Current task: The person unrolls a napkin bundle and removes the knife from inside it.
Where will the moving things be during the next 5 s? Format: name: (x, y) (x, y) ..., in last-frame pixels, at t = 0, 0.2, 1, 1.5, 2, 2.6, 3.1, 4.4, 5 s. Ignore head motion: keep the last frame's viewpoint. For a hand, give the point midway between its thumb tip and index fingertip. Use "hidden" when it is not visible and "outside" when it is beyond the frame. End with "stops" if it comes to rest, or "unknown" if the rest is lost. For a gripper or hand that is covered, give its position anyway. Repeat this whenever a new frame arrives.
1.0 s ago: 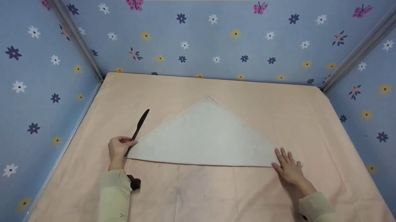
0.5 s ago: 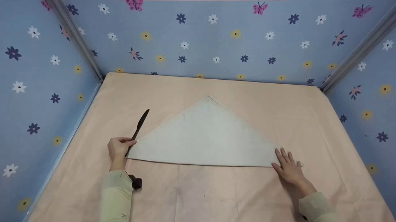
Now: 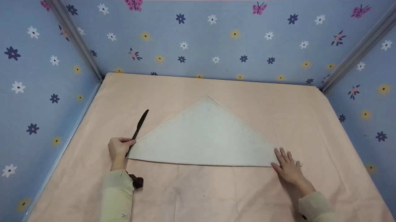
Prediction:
black plastic knife: (137, 131) (137, 130) (138, 131) (139, 131) (140, 131) (143, 126) (149, 121) (159, 110) (160, 110)
left hand: (129, 138) (129, 137) (131, 136) (132, 135) (133, 136) (137, 131) (143, 125) (155, 113) (157, 111)

